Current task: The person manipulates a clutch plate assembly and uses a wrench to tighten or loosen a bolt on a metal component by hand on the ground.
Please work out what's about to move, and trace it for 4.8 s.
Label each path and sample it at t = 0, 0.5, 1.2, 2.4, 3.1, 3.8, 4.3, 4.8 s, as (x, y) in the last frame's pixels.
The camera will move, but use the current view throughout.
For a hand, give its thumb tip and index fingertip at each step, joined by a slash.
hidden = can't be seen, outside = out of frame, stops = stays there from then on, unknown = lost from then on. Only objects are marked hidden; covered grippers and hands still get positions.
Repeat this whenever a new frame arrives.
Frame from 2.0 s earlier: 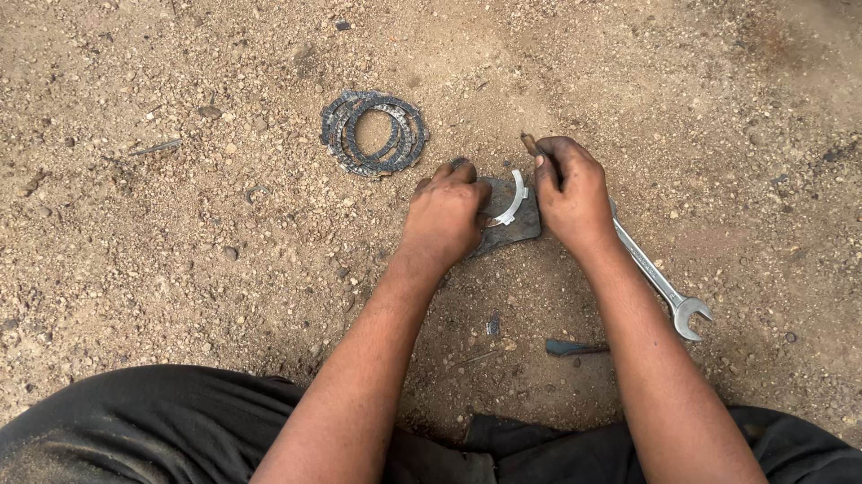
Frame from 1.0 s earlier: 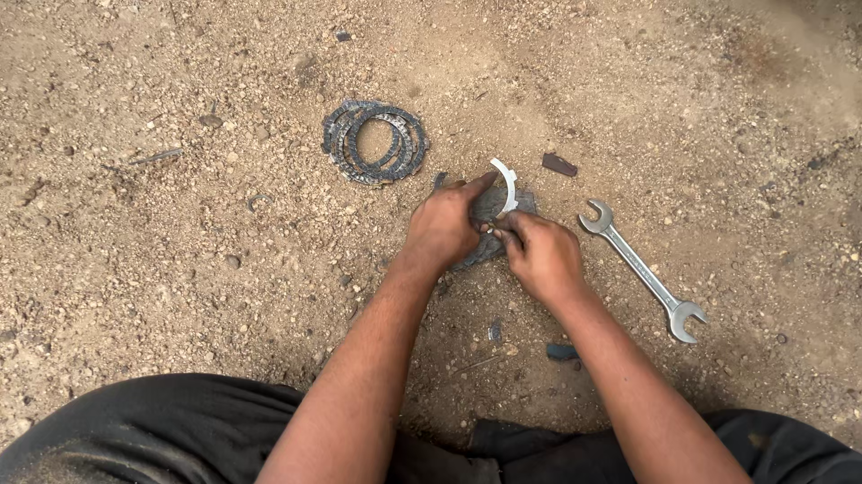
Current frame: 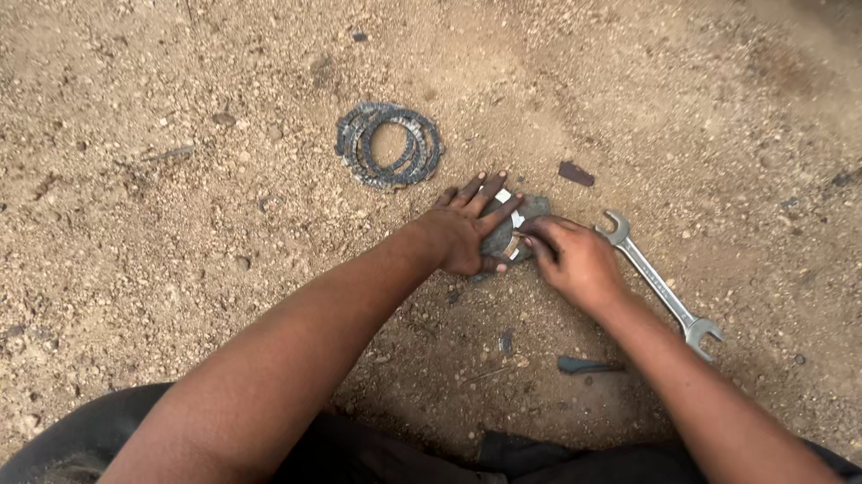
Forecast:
small brown abrasive piece: (519, 234) (506, 253) (514, 249) (523, 225) (517, 247) (517, 235) (521, 231) (521, 225)
left hand: (507, 270)/(521, 197) (510, 268)/(521, 199) (510, 270)/(527, 201) (514, 265)/(532, 205) stops
right hand: (530, 244)/(526, 234) (510, 261)/(509, 254) (517, 257)/(518, 252) (528, 229)/(529, 229) (525, 256)/(525, 252) (527, 245)/(524, 241) (525, 242)/(528, 234) (526, 232)/(530, 217)

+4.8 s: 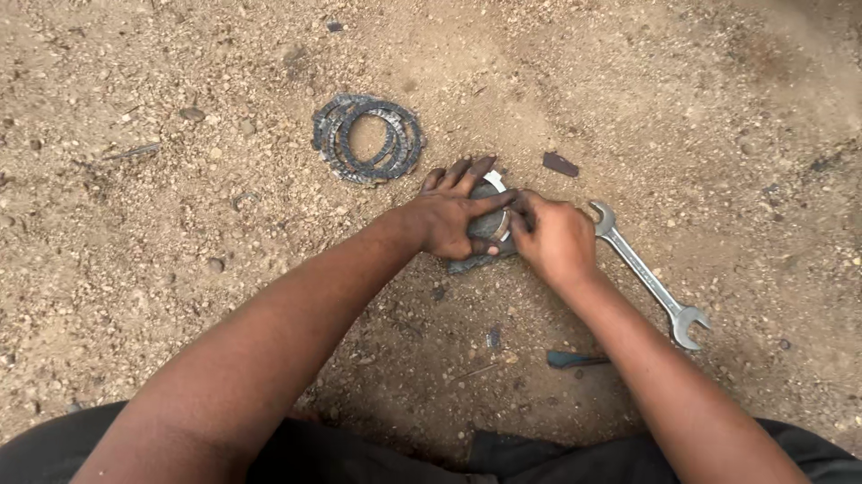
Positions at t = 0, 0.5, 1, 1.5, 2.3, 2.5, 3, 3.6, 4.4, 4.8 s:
small brown abrasive piece: (509, 211) (506, 215) (517, 199) (511, 210) (515, 208) (513, 214) (510, 220) (514, 205) (508, 231) (503, 230)
left hand: (498, 259)/(518, 194) (502, 254)/(522, 187) (500, 254)/(522, 185) (501, 254)/(525, 187) (502, 259)/(526, 189) (504, 257)/(525, 190) (503, 259)/(526, 191) (501, 259)/(524, 192) (485, 264)/(524, 195) (475, 256)/(523, 192)
right hand: (514, 218)/(517, 202) (513, 224)/(512, 221) (525, 211)/(527, 202) (513, 220)/(515, 218) (519, 218)/(523, 210) (516, 220)/(516, 205) (515, 229)/(516, 221) (518, 216)/(522, 214) (511, 240)/(510, 232) (511, 243)/(510, 240)

